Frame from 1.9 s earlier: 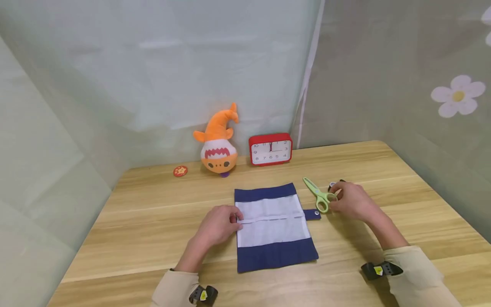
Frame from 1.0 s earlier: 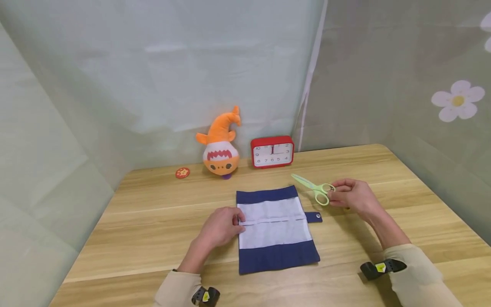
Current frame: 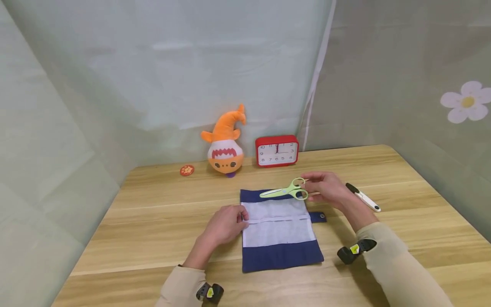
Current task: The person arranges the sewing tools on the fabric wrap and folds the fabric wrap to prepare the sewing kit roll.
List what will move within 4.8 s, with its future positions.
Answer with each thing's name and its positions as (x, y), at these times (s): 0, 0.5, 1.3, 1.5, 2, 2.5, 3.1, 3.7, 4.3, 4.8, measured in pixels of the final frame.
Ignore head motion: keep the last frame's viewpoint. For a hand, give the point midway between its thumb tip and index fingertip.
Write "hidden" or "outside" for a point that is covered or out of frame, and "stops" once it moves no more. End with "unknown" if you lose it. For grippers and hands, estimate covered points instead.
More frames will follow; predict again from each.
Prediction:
light green scissors: (288, 191) (279, 197) (271, 201) (269, 200) (263, 202) (256, 208) (255, 210) (255, 210) (253, 216) (252, 218)
right hand: (294, 182) (282, 185) (270, 185) (267, 184) (255, 187) (245, 191) (248, 186) (254, 196) (252, 200) (251, 202)

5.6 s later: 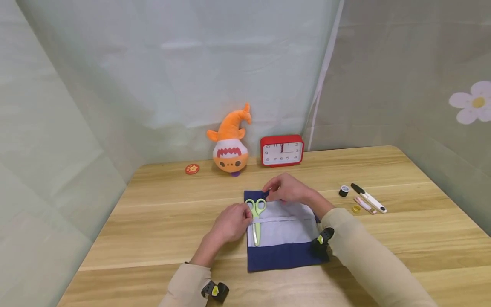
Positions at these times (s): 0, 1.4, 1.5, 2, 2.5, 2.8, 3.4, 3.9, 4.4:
black thread spool: (344, 191) (343, 192) (342, 191) (329, 186) (300, 183) (283, 194) (274, 208) (273, 211) (271, 211)
left hand: (242, 221) (261, 222) (261, 222) (261, 221) (260, 220) stops
right hand: (258, 195) (336, 191) (336, 192) (323, 187) (293, 182) (276, 191) (268, 205) (267, 208) (266, 209)

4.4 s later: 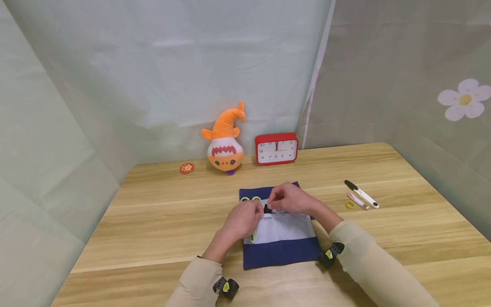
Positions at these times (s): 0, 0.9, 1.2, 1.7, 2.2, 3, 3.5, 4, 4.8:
left hand: (253, 216) (252, 214) (252, 214) (254, 219) (253, 219) (253, 219) (253, 219) (254, 219) (266, 217)
right hand: (261, 207) (259, 209) (259, 215) (259, 214) (258, 216) (258, 218) (259, 217) (260, 215) (321, 173)

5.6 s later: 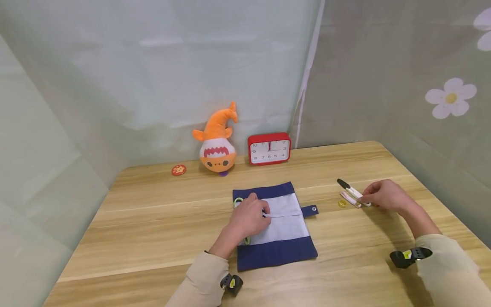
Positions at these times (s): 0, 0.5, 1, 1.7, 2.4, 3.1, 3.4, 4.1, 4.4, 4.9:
white thread snips with black cap: (354, 192) (353, 188) (345, 176) (296, 176) (279, 194) (275, 195) (273, 201) (271, 206) (270, 209) (271, 214)
right hand: (355, 201) (355, 196) (347, 175) (298, 168) (277, 181) (271, 182) (267, 186) (263, 191) (262, 195) (261, 200)

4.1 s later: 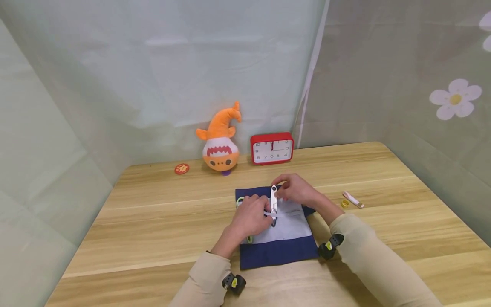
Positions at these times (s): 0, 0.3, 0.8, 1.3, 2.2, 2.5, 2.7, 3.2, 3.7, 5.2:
white thread snips with black cap: (274, 206) (273, 209) (273, 213) (274, 216) (277, 221) stops
small pink needle case: (353, 200) (353, 200) (353, 200) (353, 200) (353, 200) (353, 200) (353, 200) (353, 200) (353, 199) (326, 180)
right hand: (266, 190) (265, 194) (263, 199) (263, 203) (265, 199) (284, 180) (302, 178) (338, 186) (352, 199) (324, 185)

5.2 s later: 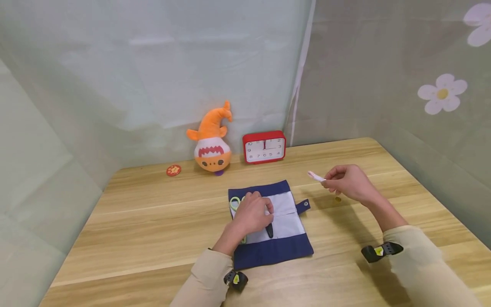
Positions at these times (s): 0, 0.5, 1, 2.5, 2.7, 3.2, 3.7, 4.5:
small pink needle case: (318, 178) (289, 190) (278, 201) (275, 210) (275, 212) (276, 215) stops
right hand: (317, 183) (287, 187) (273, 190) (265, 200) (265, 202) (266, 205) (270, 200) (326, 190)

